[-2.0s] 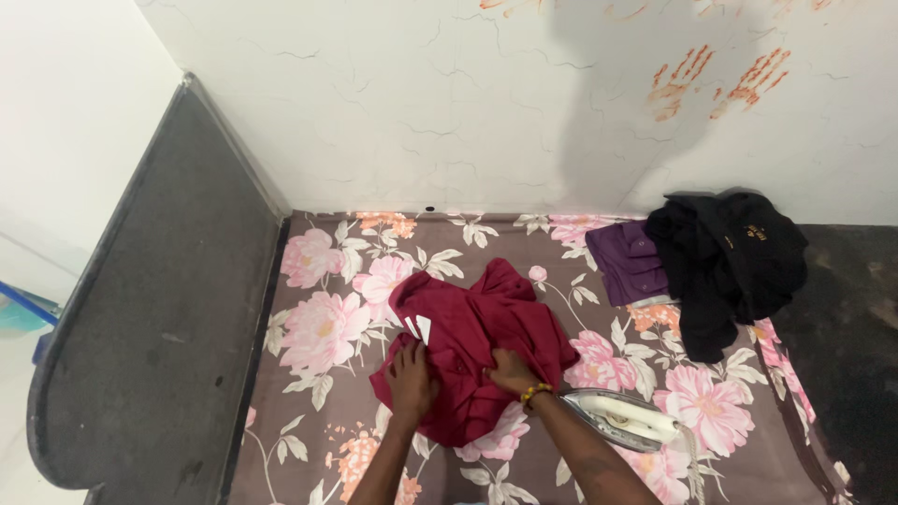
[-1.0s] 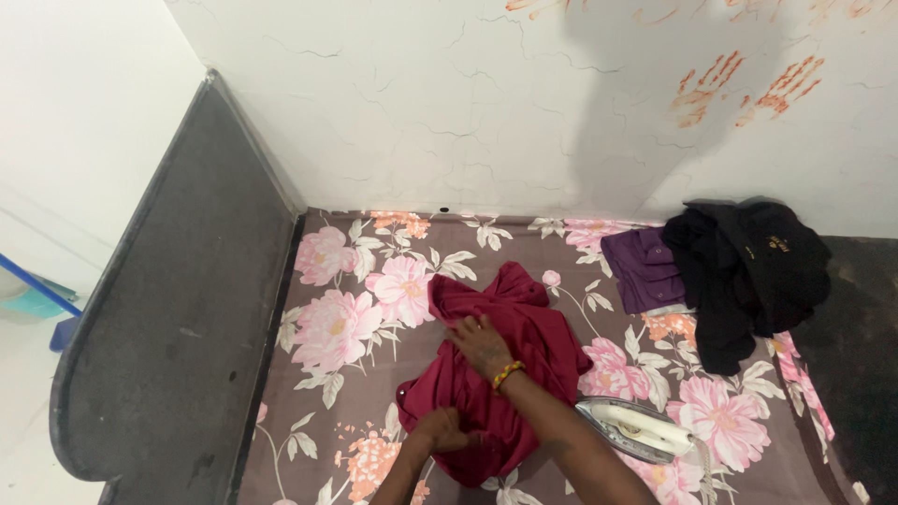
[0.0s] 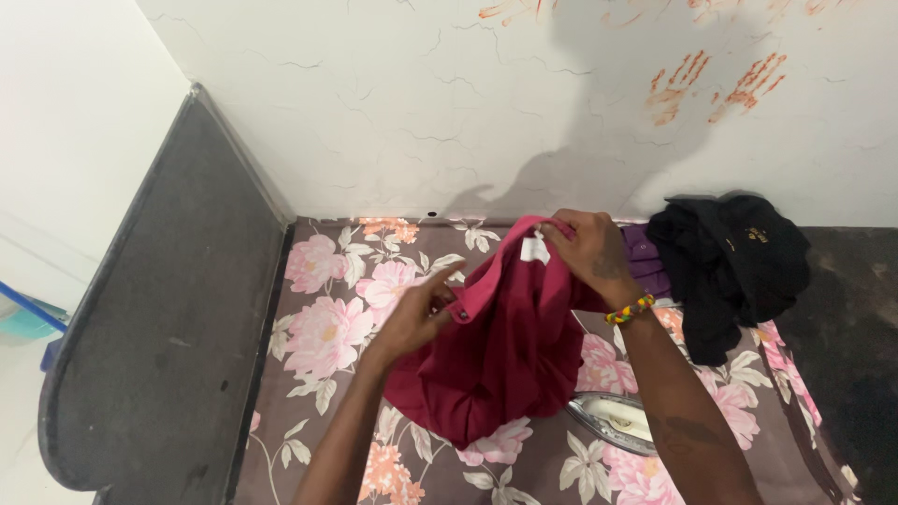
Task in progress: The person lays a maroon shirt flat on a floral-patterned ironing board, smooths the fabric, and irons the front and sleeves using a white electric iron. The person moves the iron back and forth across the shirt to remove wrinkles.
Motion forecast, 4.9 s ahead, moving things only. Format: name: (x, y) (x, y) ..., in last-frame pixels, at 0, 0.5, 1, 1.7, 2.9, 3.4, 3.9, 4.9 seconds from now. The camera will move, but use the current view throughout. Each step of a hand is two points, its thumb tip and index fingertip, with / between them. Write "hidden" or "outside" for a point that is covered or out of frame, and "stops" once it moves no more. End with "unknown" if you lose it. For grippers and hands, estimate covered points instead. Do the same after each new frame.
maroon shirt: (498, 339) (499, 341) (491, 240) (490, 246) (410, 331) (436, 330) (423, 341) (428, 339)
white electric iron: (619, 421) (619, 421) (619, 421) (619, 421) (619, 421) (647, 397) (726, 416) (724, 421)
left hand: (451, 316)/(463, 259) (444, 288)/(448, 259) (348, 113)/(372, 119) (401, 162)/(389, 181) (561, 305)/(570, 283) (435, 359)/(425, 338) (310, 407)/(272, 424) (317, 400)/(311, 401)
right hand: (538, 225)/(551, 230) (548, 268)/(552, 248) (632, 126)/(629, 131) (598, 148)/(583, 165) (589, 384)/(584, 388) (617, 408)/(626, 399) (718, 382)/(733, 409) (622, 365)/(624, 373)

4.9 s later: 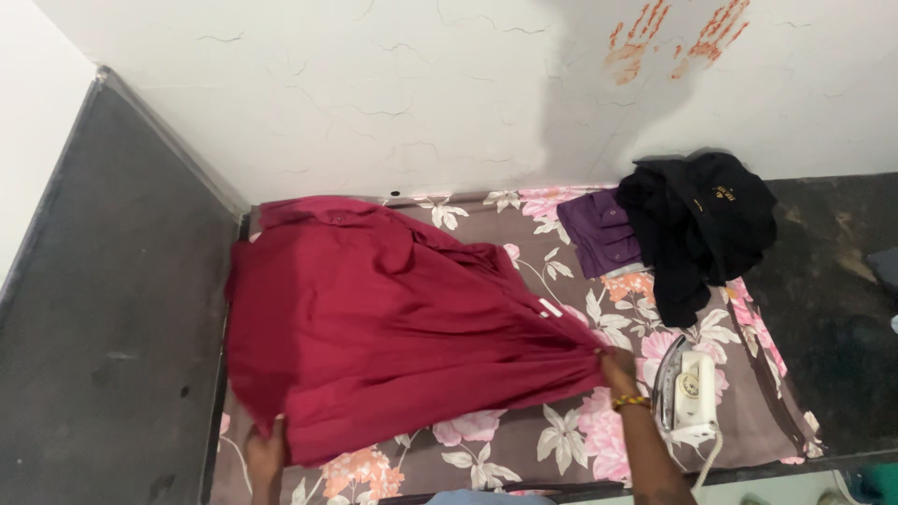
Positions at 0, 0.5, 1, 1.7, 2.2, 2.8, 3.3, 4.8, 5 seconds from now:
maroon shirt: (393, 334) (406, 342) (406, 350) (401, 336) (395, 331) (399, 334) (412, 350) (396, 347) (392, 347)
left hand: (282, 407)/(277, 407) (297, 444)/(301, 436) (276, 441)/(290, 431) (264, 429)/(244, 423) (262, 420)/(247, 415) (263, 443)/(263, 436) (246, 470)/(241, 468) (286, 432)/(281, 439) (284, 428)/(281, 438)
right hand: (591, 343)/(593, 350) (621, 374)/(624, 388) (592, 392)/(591, 365) (552, 380)/(541, 388) (526, 370)/(546, 355) (495, 396)/(486, 384) (629, 411)/(611, 400) (559, 377)/(550, 368) (510, 420)/(505, 416)

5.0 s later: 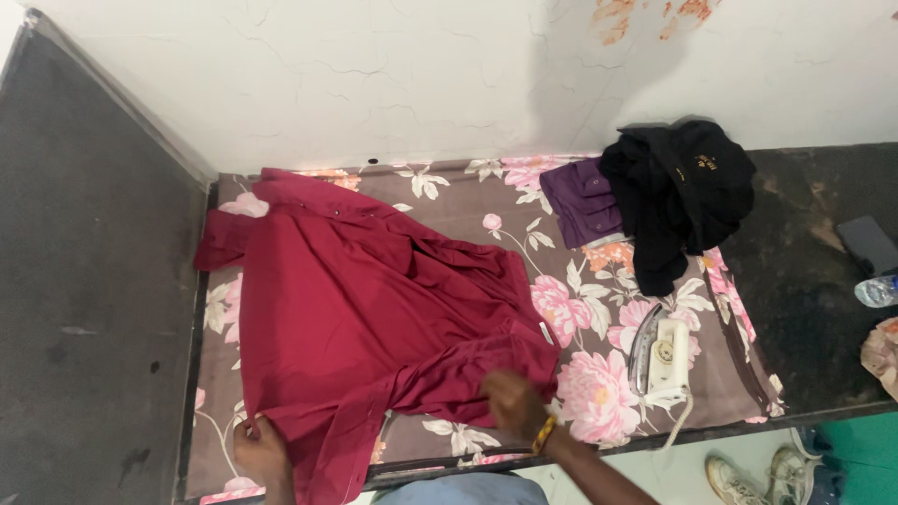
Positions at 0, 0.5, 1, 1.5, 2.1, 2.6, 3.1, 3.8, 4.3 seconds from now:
maroon shirt: (372, 327) (398, 348) (392, 343) (392, 343) (398, 329) (393, 335) (395, 324) (385, 319) (393, 329)
left hand: (259, 410)/(257, 420) (274, 432)/(268, 428) (287, 407)/(259, 425) (265, 425)/(237, 431) (339, 370)/(324, 356) (336, 309)/(324, 297) (322, 253)/(303, 235) (373, 240)/(383, 222) (344, 296)/(347, 268)
right hand: (492, 398)/(487, 394) (574, 459)/(570, 461) (524, 364)/(527, 337) (577, 378)/(569, 379) (589, 357)/(586, 353) (479, 241)/(476, 230) (497, 249)/(500, 241) (477, 327)/(461, 326) (419, 250)/(422, 244)

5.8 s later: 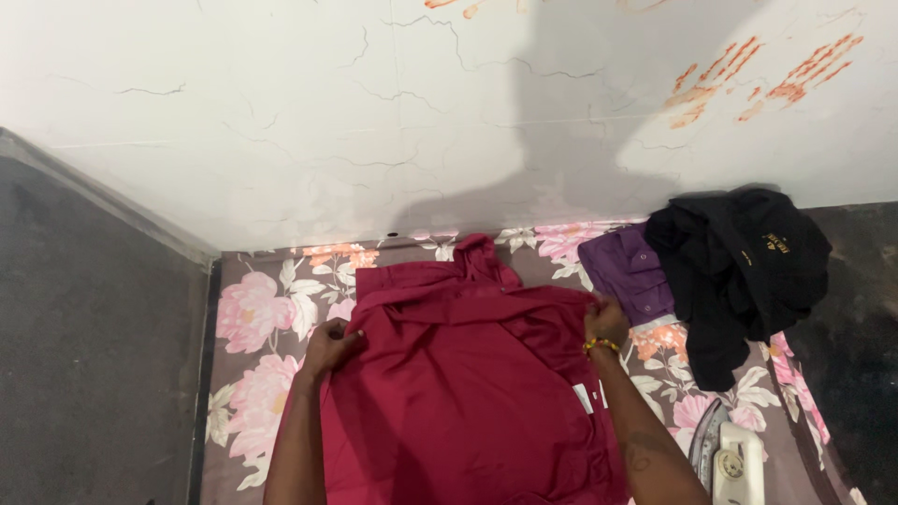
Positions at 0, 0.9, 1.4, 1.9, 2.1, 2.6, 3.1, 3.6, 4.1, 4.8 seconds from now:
maroon shirt: (470, 393) (445, 394) (448, 392) (445, 393) (440, 391) (438, 386) (430, 378) (424, 374) (418, 384) (423, 407)
left hand: (362, 333)/(359, 334) (329, 322)/(319, 306) (285, 300)/(285, 296) (264, 318)/(259, 320) (279, 330)/(279, 339) (271, 309)/(249, 302) (380, 283)/(372, 261) (362, 212)/(347, 209) (312, 360)/(297, 338) (240, 485)/outside
right hand: (593, 303)/(599, 302) (546, 322)/(560, 306) (545, 324)/(556, 310) (544, 310)/(555, 301) (545, 304)/(548, 304) (551, 303)/(541, 308) (527, 311)/(520, 314) (514, 297)/(507, 301) (474, 264)/(476, 267) (587, 389)/(601, 385)

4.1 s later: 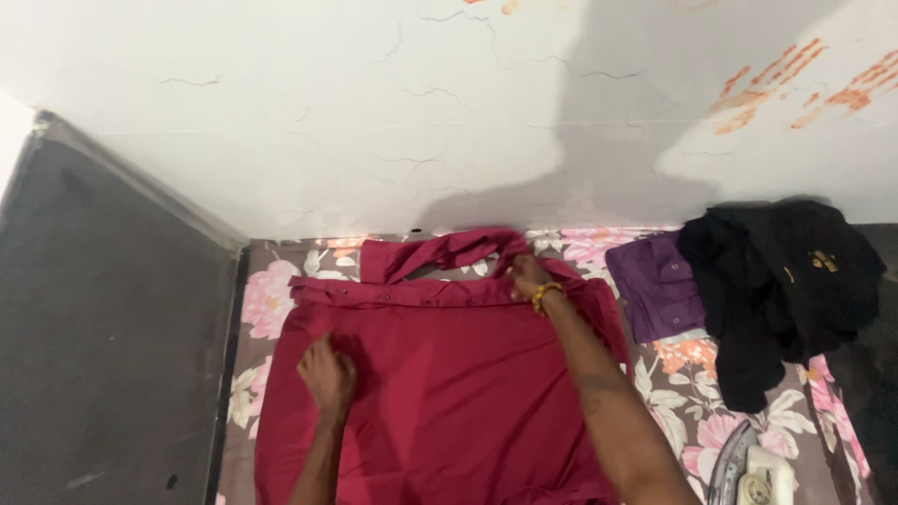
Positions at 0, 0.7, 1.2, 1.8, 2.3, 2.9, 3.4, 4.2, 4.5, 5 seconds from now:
maroon shirt: (442, 386) (446, 405) (445, 422) (450, 438) (455, 427) (452, 426) (449, 425) (444, 431) (453, 421) (449, 423)
left hand: (340, 352)/(328, 329) (265, 468)/(253, 490) (257, 481)/outside outside outside outside outside outside outside outside
right hand: (507, 268)/(508, 272) (617, 407)/(632, 404) (666, 433)/(693, 439) (646, 500)/(658, 451) outside/(596, 500) outside outside outside outside outside

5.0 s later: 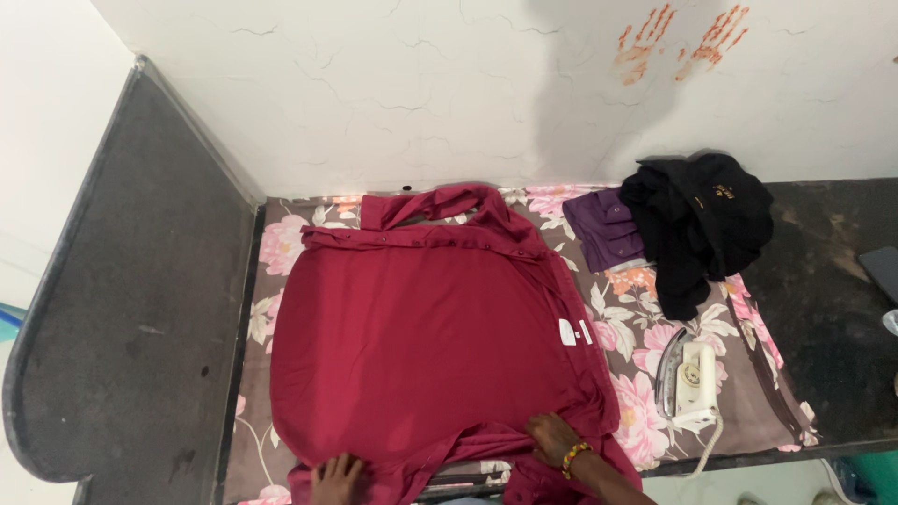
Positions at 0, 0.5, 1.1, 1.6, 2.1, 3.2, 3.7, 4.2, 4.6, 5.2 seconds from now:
white electric iron: (689, 379) (689, 379) (693, 380) (666, 364) (510, 367) (507, 370) (496, 380) (500, 379) (500, 371) (498, 344)
left hand: (369, 470)/(368, 441) (342, 468)/(330, 444) (441, 431)/(431, 401) (496, 482)/(494, 458) (392, 416)/(374, 393) (438, 392)/(419, 354) stops
right hand: (531, 451)/(524, 431) (588, 396)/(598, 384) (690, 358)/(698, 370) (653, 337)/(673, 351) (490, 368)/(513, 353) (490, 384)/(504, 370) (478, 399)/(495, 383) (479, 396)/(497, 380) (477, 382)/(498, 370) (476, 338)/(501, 342)

